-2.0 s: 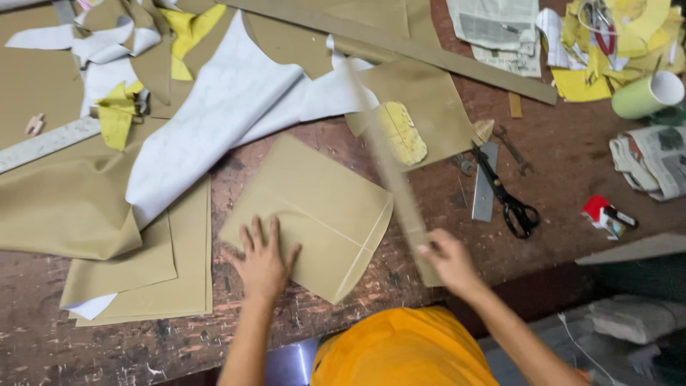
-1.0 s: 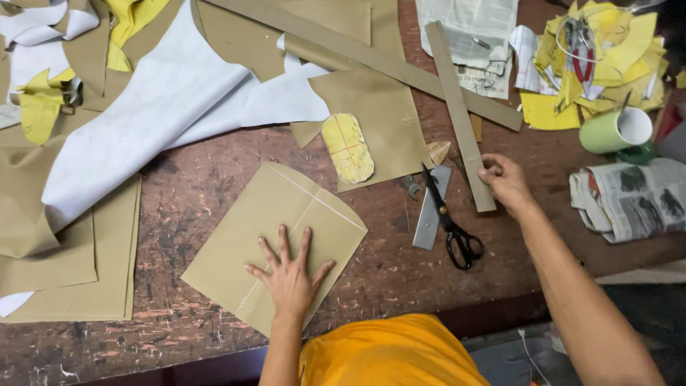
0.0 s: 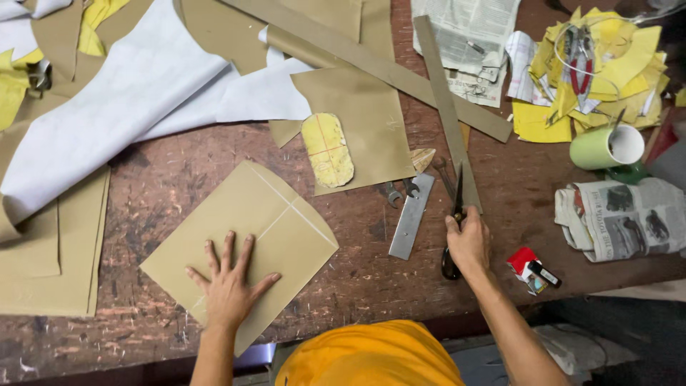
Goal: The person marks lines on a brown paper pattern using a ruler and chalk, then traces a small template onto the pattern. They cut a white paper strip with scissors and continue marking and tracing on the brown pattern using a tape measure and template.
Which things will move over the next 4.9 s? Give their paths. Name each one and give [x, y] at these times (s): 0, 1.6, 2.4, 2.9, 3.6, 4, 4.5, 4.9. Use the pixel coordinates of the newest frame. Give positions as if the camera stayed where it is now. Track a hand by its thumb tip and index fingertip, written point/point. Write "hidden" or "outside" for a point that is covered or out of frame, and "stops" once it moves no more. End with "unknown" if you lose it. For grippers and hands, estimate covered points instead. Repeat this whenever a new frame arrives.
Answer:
black scissors: [457, 220] hidden hidden [411, 174] stops
yellow tape measure: hidden outside outside outside [83, 280] [172, 329] [196, 331] [174, 340]
left hand: [278, 277]/[249, 236] [172, 290]/[153, 276] outside unknown
right hand: [447, 219]/[461, 212] [303, 213]/[303, 190] [167, 197]/[170, 178] [158, 230]/[155, 204] [100, 256]/[101, 257] [163, 326]/[185, 308] [201, 322]/[214, 305] [308, 238]/[307, 232]

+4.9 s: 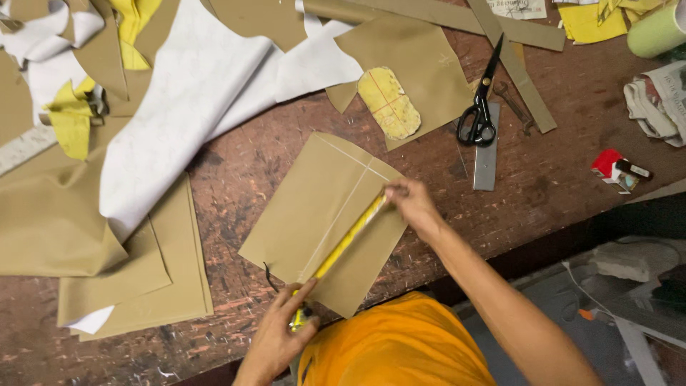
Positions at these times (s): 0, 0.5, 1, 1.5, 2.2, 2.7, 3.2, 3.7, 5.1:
yellow tape measure: [299, 313] [304, 313] [302, 322] [294, 325] [297, 324] [297, 321] [295, 327] [294, 322] [294, 321]
white chalk stick: hidden hidden hidden hidden hidden hidden [442, 211] [392, 247] [374, 221]
left hand: [318, 322]/[311, 275] [315, 323]/[304, 283] [317, 336]/[306, 289] [322, 332]/[306, 288] stops
right hand: [385, 197]/[381, 192] [384, 180]/[385, 173] [384, 176]/[385, 171] [384, 180]/[387, 170] [410, 191]/[408, 182] [409, 192]/[407, 183] [433, 193]/[423, 194] [388, 241]/[384, 245] [372, 226]/[368, 216]

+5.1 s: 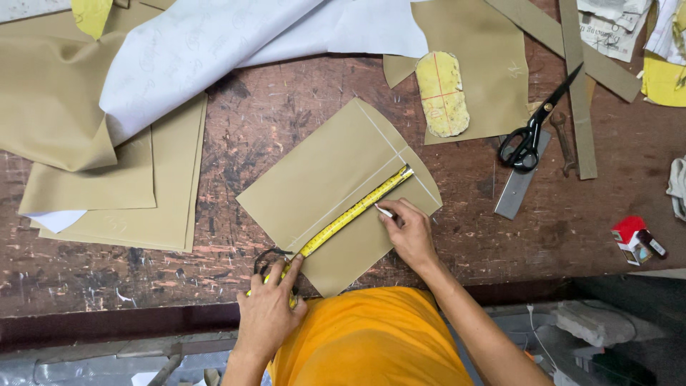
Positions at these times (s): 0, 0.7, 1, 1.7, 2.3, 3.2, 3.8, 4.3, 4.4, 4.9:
yellow tape measure: [274, 285] [274, 286] [274, 285] [275, 286] [274, 287] [255, 264] [258, 269] [271, 269] [269, 255] [225, 194]
white chalk stick: [385, 211] [383, 210] [385, 210] [384, 211] [358, 244] [447, 192] [424, 185] [388, 198] [380, 192] [406, 204]
left hand: [299, 303]/[298, 252] [298, 304]/[298, 253] [299, 302]/[298, 252] [303, 303]/[298, 251] [303, 302]/[297, 254] [268, 281]/[282, 230] [270, 286]/[283, 236] [279, 286]/[278, 217] [280, 268]/[274, 204] [253, 202]/[232, 164]
right hand: [382, 215]/[381, 204] [380, 212]/[380, 202] [382, 211]/[381, 201] [383, 212]/[382, 206] [369, 243]/[364, 238] [434, 203]/[430, 192] [413, 183]/[415, 172] [376, 200]/[376, 192] [373, 200]/[371, 197] [446, 127]/[466, 130]

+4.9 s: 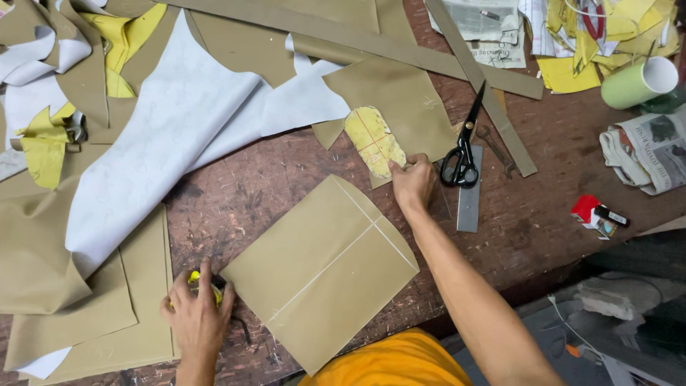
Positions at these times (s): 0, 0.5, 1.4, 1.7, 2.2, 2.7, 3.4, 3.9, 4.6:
yellow oval template: [374, 140] [353, 231] [359, 236] stops
white chalk stick: [376, 246] [402, 248] [404, 244] [404, 244] [394, 246] [396, 245] [395, 240] [393, 241] [337, 204]
left hand: [231, 287]/[202, 259] [311, 268]/[294, 235] [365, 263]/[332, 221] [361, 263]/[328, 221] [361, 262]/[329, 220] [361, 261]/[332, 221] [369, 266]/[341, 217] [373, 264]/[341, 218] [374, 260]/[343, 218]
right hand: [391, 165]/[410, 162] [389, 247]/[389, 247] [386, 257]/[393, 243] [386, 258]/[392, 244] [381, 262]/[384, 246] [382, 260]/[386, 243] [388, 263]/[385, 243] [387, 266]/[386, 247] [339, 207]/[333, 200]

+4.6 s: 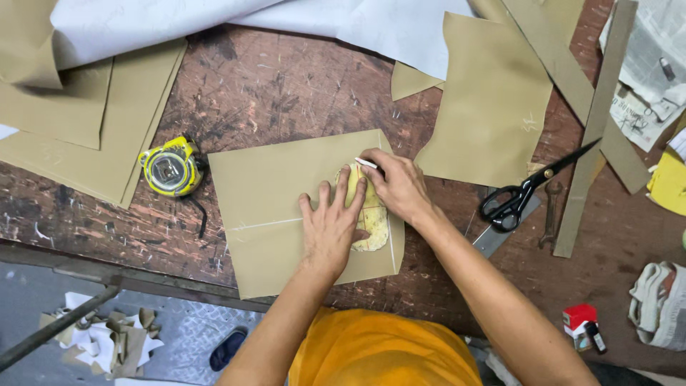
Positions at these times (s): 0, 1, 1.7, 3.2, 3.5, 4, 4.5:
white chalk stick: [366, 163] [362, 161] [377, 254] [420, 215] [409, 213] [398, 217] [397, 216]
right hand: [365, 167]/[364, 156] [366, 163]/[363, 153] [379, 260]/[378, 252] [418, 216]/[418, 209] [404, 226]/[392, 208] [382, 238]/[384, 210] [381, 238]/[383, 212]

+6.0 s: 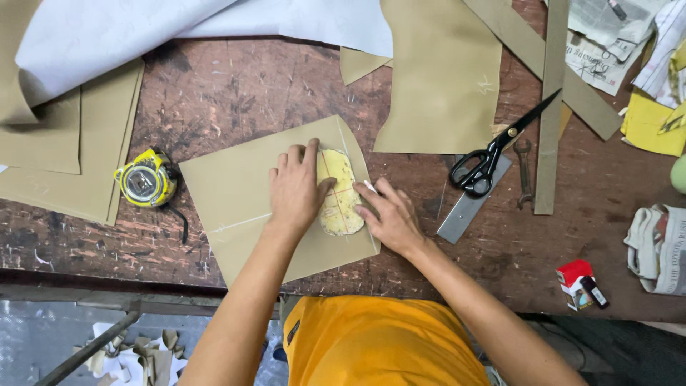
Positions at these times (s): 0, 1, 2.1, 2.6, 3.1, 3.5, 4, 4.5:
yellow oval template: [339, 192] [312, 190] [335, 193] stops
white chalk stick: [370, 187] [393, 189] [373, 198] stops
left hand: [327, 183]/[313, 144] [312, 231]/[315, 235] [332, 228]/[311, 171] [333, 230]/[310, 172] [331, 229]/[317, 195] [326, 228]/[317, 206] [326, 227]/[316, 203] [328, 226]/[317, 194]
right hand: [360, 208]/[357, 184] [382, 207]/[381, 187] [360, 224]/[360, 197] stops

